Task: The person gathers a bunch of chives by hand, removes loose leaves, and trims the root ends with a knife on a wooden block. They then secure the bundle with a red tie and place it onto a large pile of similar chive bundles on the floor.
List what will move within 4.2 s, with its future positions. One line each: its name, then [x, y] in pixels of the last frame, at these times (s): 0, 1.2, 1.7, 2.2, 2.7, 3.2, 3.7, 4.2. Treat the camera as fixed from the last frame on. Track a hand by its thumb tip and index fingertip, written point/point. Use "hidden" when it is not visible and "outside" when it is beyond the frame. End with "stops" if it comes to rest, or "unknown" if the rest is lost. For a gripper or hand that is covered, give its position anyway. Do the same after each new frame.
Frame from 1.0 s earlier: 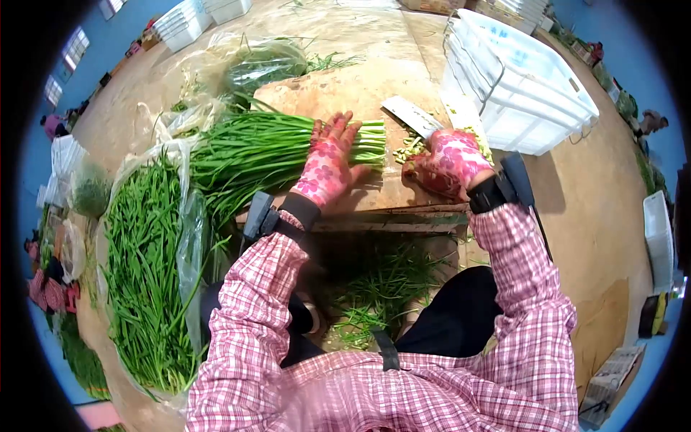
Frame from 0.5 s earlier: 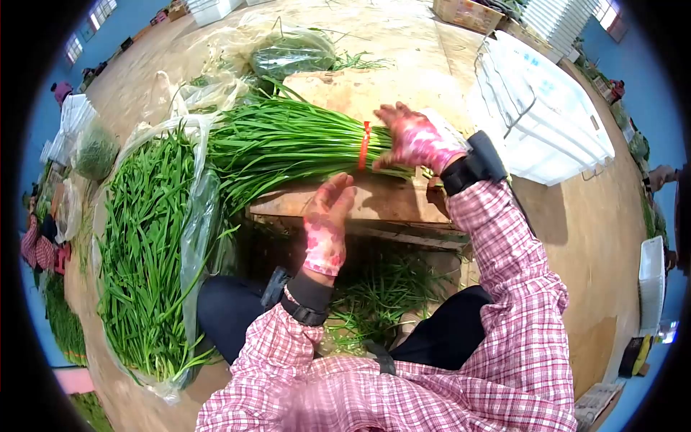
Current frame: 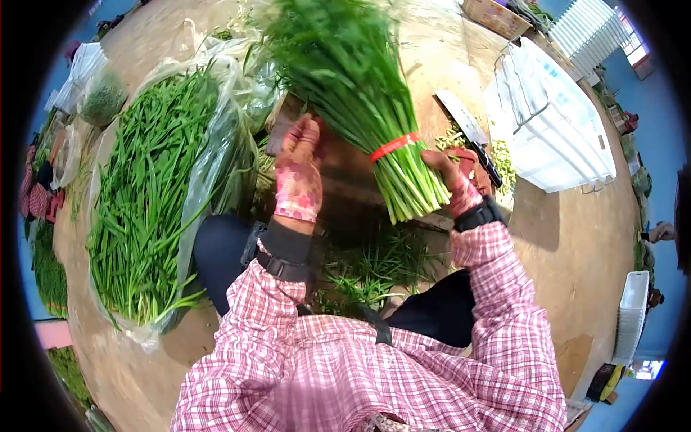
chive bundle with red tie: [362, 95] [363, 143] [366, 144] [398, 138] [402, 157] [370, 137] [333, 88] [405, 166]
left hand: [313, 125]/[322, 119] [364, 187]/[383, 176] [369, 197]/[377, 194] [368, 192]/[362, 171] [371, 188]/[406, 176] [343, 177]/[368, 157] [336, 143]/[355, 123] [389, 187]/[402, 170]
right hand: [426, 152]/[402, 154] [402, 233]/[410, 231] [448, 369]/[451, 366] [422, 228]/[404, 207] [461, 247]/[449, 229] [449, 252]/[450, 246] [449, 256]/[461, 238] [431, 215]/[420, 189]

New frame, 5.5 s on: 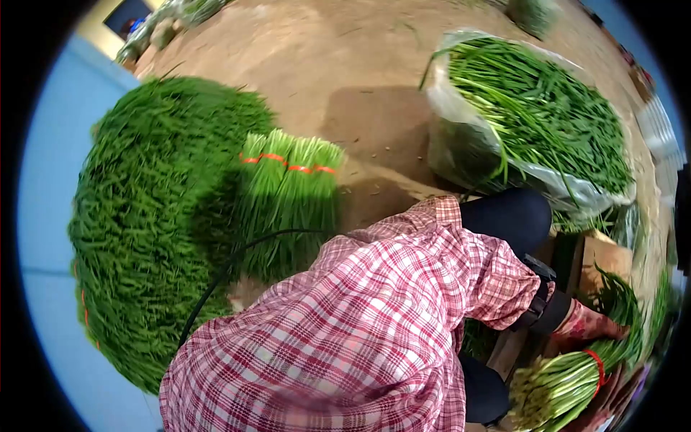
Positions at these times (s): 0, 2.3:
left hand: [608, 347]/[615, 354] [193, 114]/[180, 95]
right hand: [592, 381]/[617, 366] [598, 300]/[598, 286]

